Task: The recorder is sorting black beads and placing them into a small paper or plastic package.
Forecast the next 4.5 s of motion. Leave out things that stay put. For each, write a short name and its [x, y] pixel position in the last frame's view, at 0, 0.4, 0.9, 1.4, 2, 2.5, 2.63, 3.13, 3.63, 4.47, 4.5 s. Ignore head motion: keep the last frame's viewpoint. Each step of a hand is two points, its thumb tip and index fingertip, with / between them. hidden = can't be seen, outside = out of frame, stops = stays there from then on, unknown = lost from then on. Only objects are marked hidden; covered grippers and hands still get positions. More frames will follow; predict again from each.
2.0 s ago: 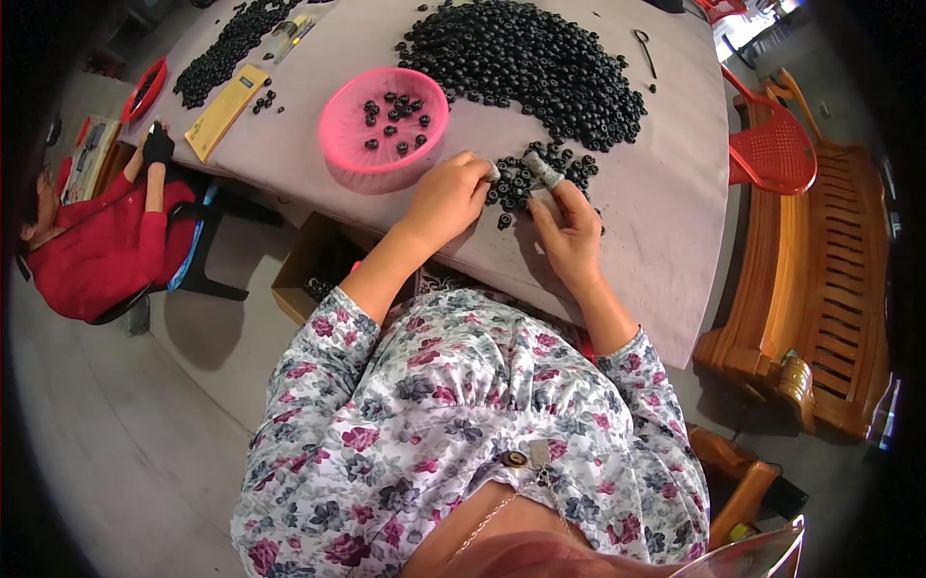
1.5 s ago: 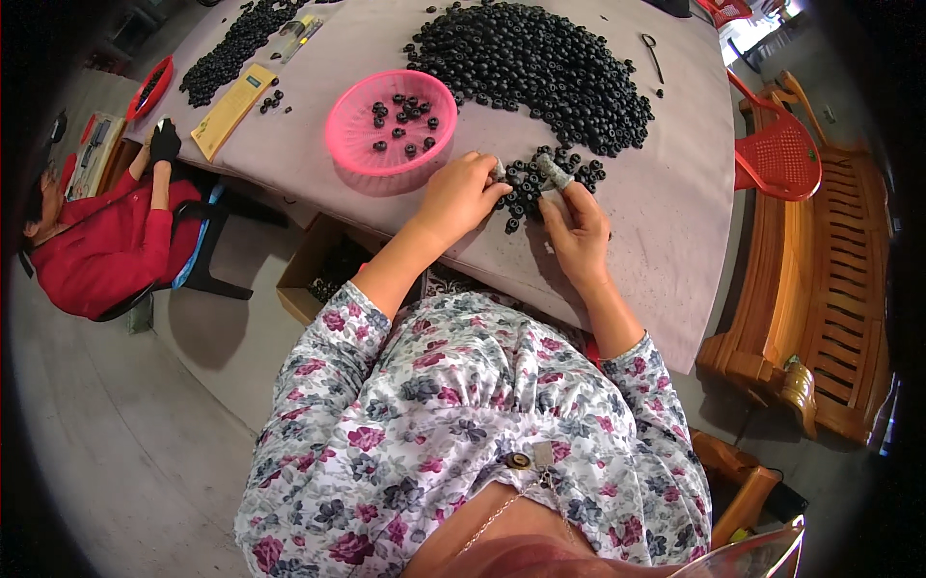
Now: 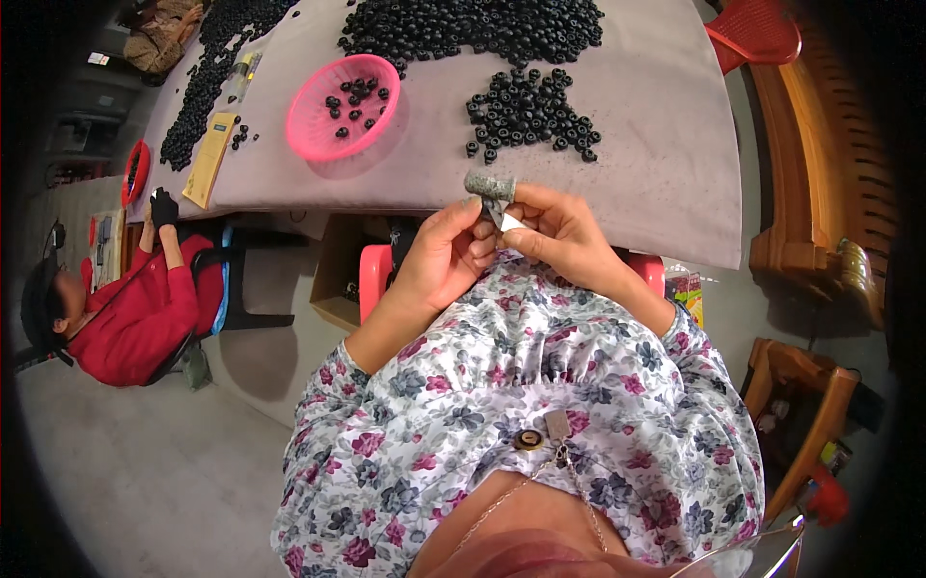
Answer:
small knife with white handle: [508, 223] [508, 230] [507, 229] [513, 238] [520, 233] [525, 249] [525, 248] [532, 250] [532, 253] [560, 197] [559, 197]
black bead: [485, 207] [485, 215] [485, 218] [491, 228] [500, 229] [502, 233] [503, 232] [507, 237] [508, 238] [366, 103] [360, 98]
left hand: [465, 197]/[479, 215] [467, 206]/[485, 227] [466, 207]/[477, 231] [474, 219]/[488, 234] [482, 223]/[500, 229] [484, 226]/[503, 235] [485, 227]/[514, 232] [492, 231]/[521, 236] [493, 233]/[517, 237] [391, 126]/[384, 123] [376, 116]/[367, 116]
right hand: [509, 234]/[485, 202] [507, 241]/[484, 216] [506, 241]/[486, 226] [513, 249]/[493, 240] [520, 243]/[504, 239] [524, 264]/[500, 240] [525, 264]/[504, 245] [530, 269]/[506, 242] [530, 271]/[511, 251] [557, 206]/[547, 200] [556, 205]/[549, 202]

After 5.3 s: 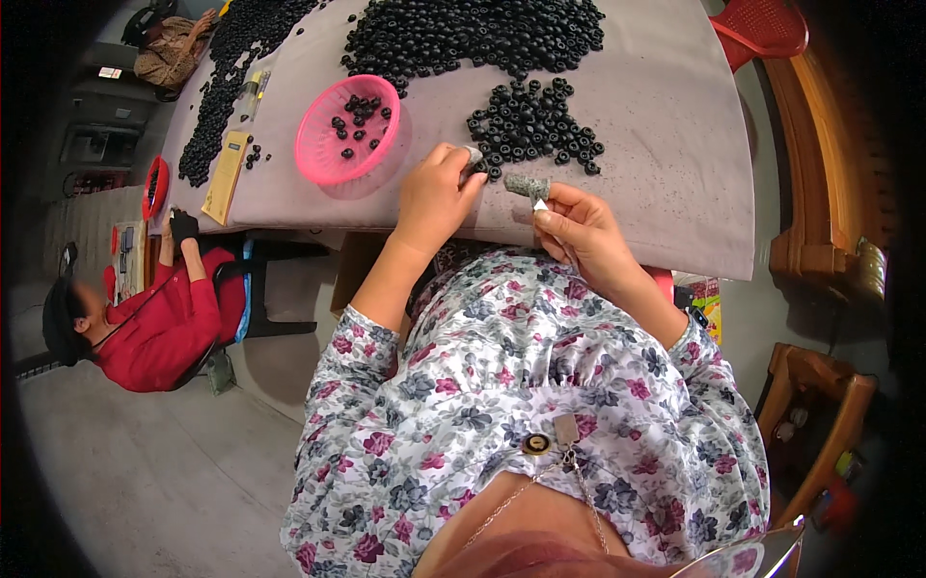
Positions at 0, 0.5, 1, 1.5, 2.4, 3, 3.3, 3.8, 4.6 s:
small knife with white handle: [540, 207] [569, 169] [619, 180] [596, 180] [534, 218] [532, 245] [519, 252] [507, 270] [519, 255]
black bead: hidden hidden [481, 189] [471, 193] [510, 218] [500, 228] [468, 213] [450, 213] [490, 237]
left hand: [480, 179]/[469, 165] [483, 173]/[472, 168] [488, 193]/[474, 181] [477, 204]/[463, 192] [496, 218]/[507, 209] [484, 226]/[497, 230] [441, 209]/[465, 222] [440, 217]/[451, 205] [467, 232]/[491, 238]
right hand: [537, 212]/[525, 207] [567, 171]/[561, 171] [616, 183]/[606, 169] [593, 193]/[584, 158] [526, 231]/[520, 200] [526, 265]/[506, 221] [514, 278]/[496, 221] [508, 291]/[500, 266] [515, 272]/[509, 252]

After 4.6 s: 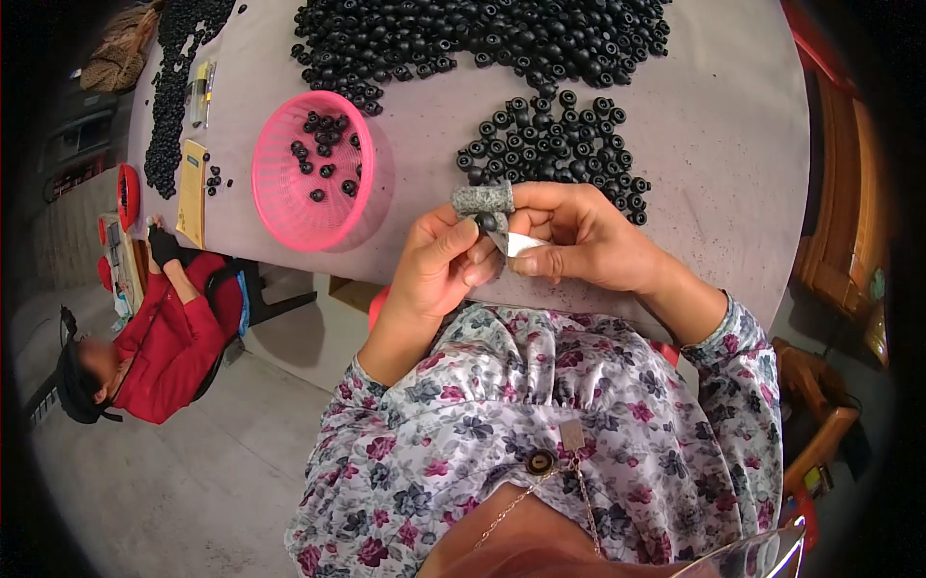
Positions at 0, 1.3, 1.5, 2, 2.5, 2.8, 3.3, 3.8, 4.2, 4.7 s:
black bead: [486, 223] [491, 230] [495, 233] [496, 242] [491, 234] [498, 240] [351, 183] hidden hidden hidden
left hand: [458, 221]/[488, 221] [472, 231]/[506, 226] [476, 232]/[510, 228] [476, 237]/[507, 239] [472, 231]/[503, 226] [482, 236]/[511, 228] [365, 199]/[348, 176] [388, 161]/[378, 148] [302, 177]/[303, 161] [385, 163]/[373, 151]

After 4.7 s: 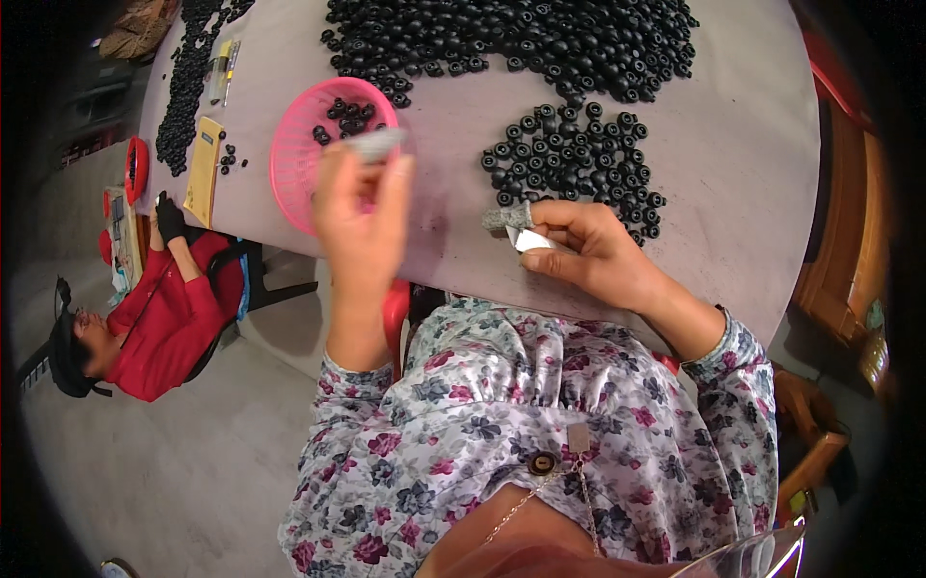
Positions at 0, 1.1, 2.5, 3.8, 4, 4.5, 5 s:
small knife with white handle: [528, 241] [537, 227] [537, 240] [542, 229] [541, 221] [559, 200] [562, 193]
black bead: hidden [483, 193] [509, 217] [510, 238] [499, 232] [357, 160] hidden
left hand: [404, 160]/[392, 146] [466, 185]/[470, 205] [486, 204]/[496, 238] [491, 232]/[509, 226] [482, 232]/[497, 221] [385, 179]/[366, 181] [513, 205]/[493, 194]
right hand: [527, 259]/[532, 253] [531, 249]/[515, 187] [534, 261]/[516, 224] [538, 247]/[520, 214] [538, 239]/[518, 194] [553, 215]/[541, 184] [555, 207]/[545, 180]

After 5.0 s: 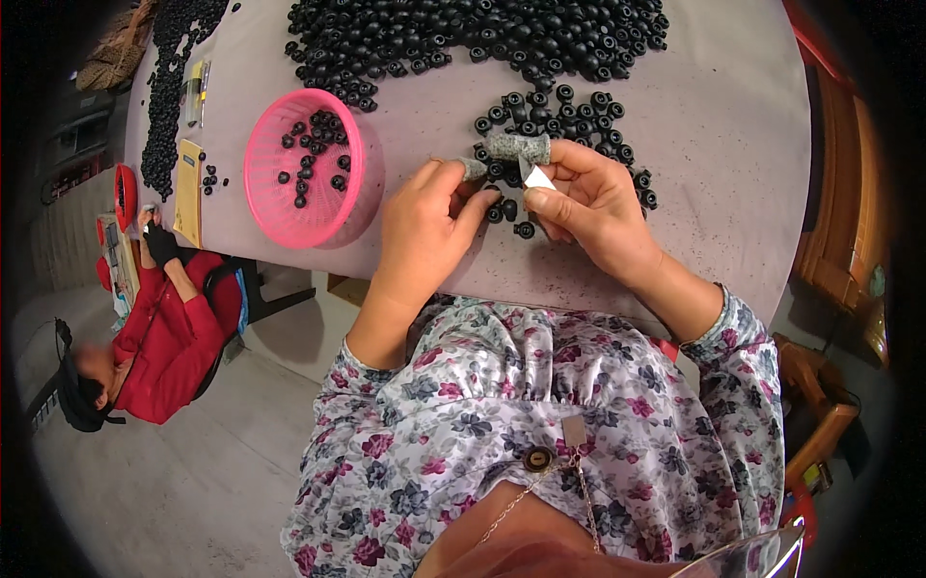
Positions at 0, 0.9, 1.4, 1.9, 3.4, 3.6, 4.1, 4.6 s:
small knife with white handle: [537, 179] [514, 224] stops
black bead: [491, 191] [468, 192] [483, 209] stops
left hand: [490, 196]/[469, 187] [450, 193]/[467, 188] [459, 202]/[473, 214] [462, 207]/[483, 212] [462, 206]/[485, 213] [462, 207]/[488, 213] [460, 202]/[479, 216] [465, 208]/[487, 212]
right hand: [530, 194]/[519, 167] [510, 246]/[485, 193] [515, 260]/[483, 208] [514, 255]/[488, 215] [515, 252]/[490, 221] [515, 252]/[490, 220] [514, 249]/[487, 217] [515, 251]/[485, 212]

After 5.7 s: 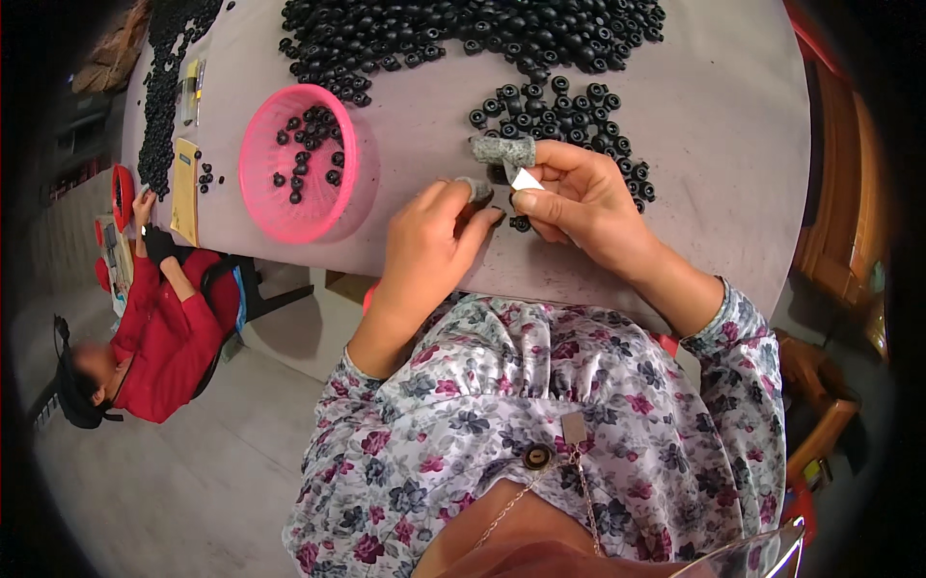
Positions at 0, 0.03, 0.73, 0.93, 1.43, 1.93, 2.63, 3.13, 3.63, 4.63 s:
small knife with white handle: [524, 181] [523, 181] [511, 226] [511, 226] [514, 225] [514, 227] [515, 225] [514, 212] [511, 224] [519, 195]
black bead: [493, 215] [495, 215] [473, 196] [485, 200] [487, 202] [485, 204] [485, 207] [487, 209] [483, 203] hidden
left hand: [490, 215]/[472, 205] [493, 217]/[474, 206] [454, 191]/[468, 194] [456, 190]/[481, 194] [465, 191]/[473, 212] [461, 194]/[470, 215] [464, 199]/[473, 222] [466, 198]/[506, 206] [458, 195]/[480, 210] [364, 164]/[340, 150]
right hand: [521, 194]/[512, 181] [521, 194]/[512, 183] [509, 246]/[487, 197] [508, 248]/[482, 191] [513, 246]/[484, 195] [515, 251]/[484, 194] [515, 245]/[491, 212] [513, 229]/[493, 218] [513, 246]/[491, 220] [515, 212]/[511, 207]

